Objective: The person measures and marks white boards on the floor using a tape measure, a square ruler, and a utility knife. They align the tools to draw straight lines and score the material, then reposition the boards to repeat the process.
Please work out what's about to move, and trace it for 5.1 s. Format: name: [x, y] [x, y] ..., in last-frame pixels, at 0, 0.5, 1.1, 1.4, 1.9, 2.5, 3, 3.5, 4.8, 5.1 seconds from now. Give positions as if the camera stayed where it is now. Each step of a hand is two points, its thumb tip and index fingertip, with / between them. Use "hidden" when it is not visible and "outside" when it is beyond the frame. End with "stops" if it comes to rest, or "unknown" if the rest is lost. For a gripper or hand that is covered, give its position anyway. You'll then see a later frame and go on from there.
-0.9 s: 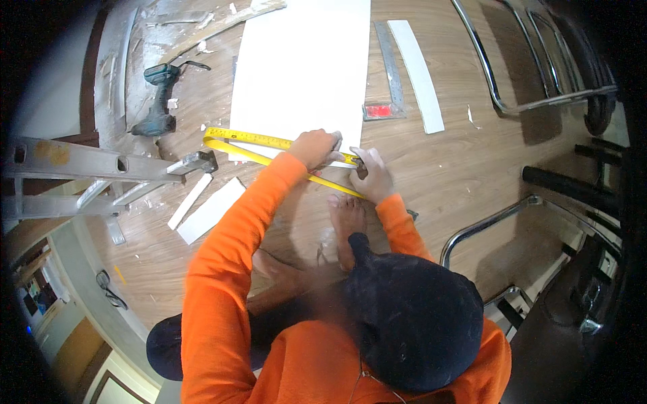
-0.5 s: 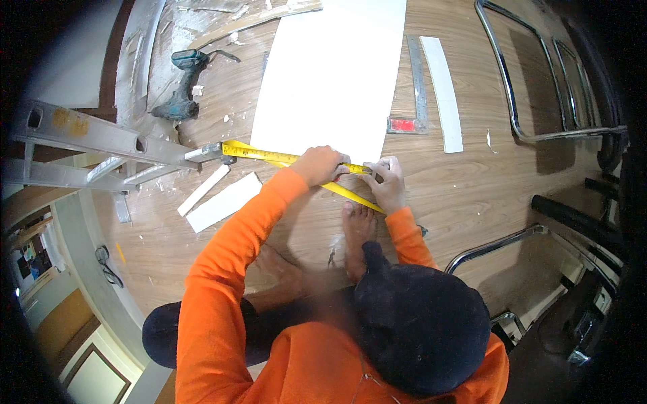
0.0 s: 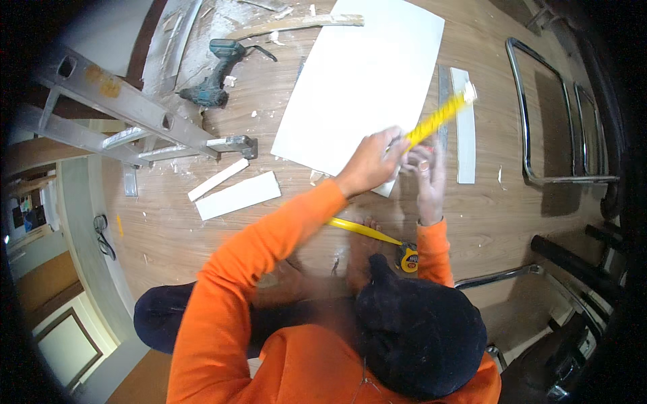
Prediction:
yellow tape measure: [425, 127] [358, 179] [397, 155] [351, 177] [284, 211] [299, 149] [324, 167] [335, 172] stops
left hand: [401, 142]/[400, 145] [298, 111]/[291, 106] [345, 138]/[309, 134] [295, 142]/[273, 139] [369, 150]/[358, 159] [369, 184]/[354, 179] [305, 148]/[286, 130] [306, 146]/[281, 145] [291, 159]/[283, 154] [290, 162]/[278, 158]
right hand: [413, 162]/[426, 138] [396, 167]/[384, 160] [457, 178]/[455, 190] [397, 201]/[401, 212] [295, 230]/[301, 217] [389, 189]/[393, 185] [386, 188]/[392, 180] [402, 183]/[404, 178] [405, 194]/[409, 187] [404, 195]/[408, 188]

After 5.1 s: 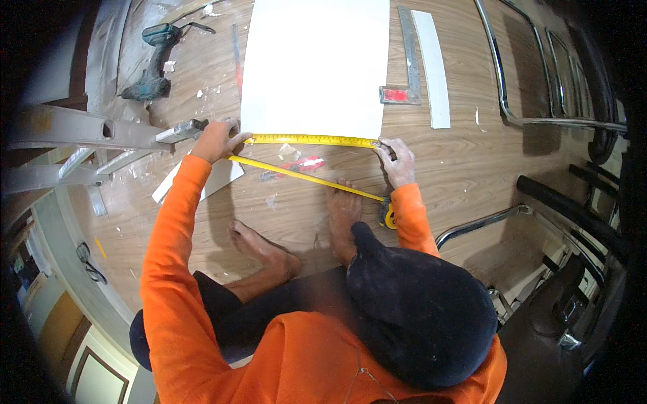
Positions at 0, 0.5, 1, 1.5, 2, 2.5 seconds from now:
red utility knife: [297, 166] [297, 166] [289, 168] [325, 166] [365, 162] [356, 148]
right hand: [378, 149]/[381, 141] [337, 157]/[336, 151] [304, 170]/[301, 163] [344, 168]/[336, 160] [375, 174]/[374, 161] [361, 159]/[359, 147]

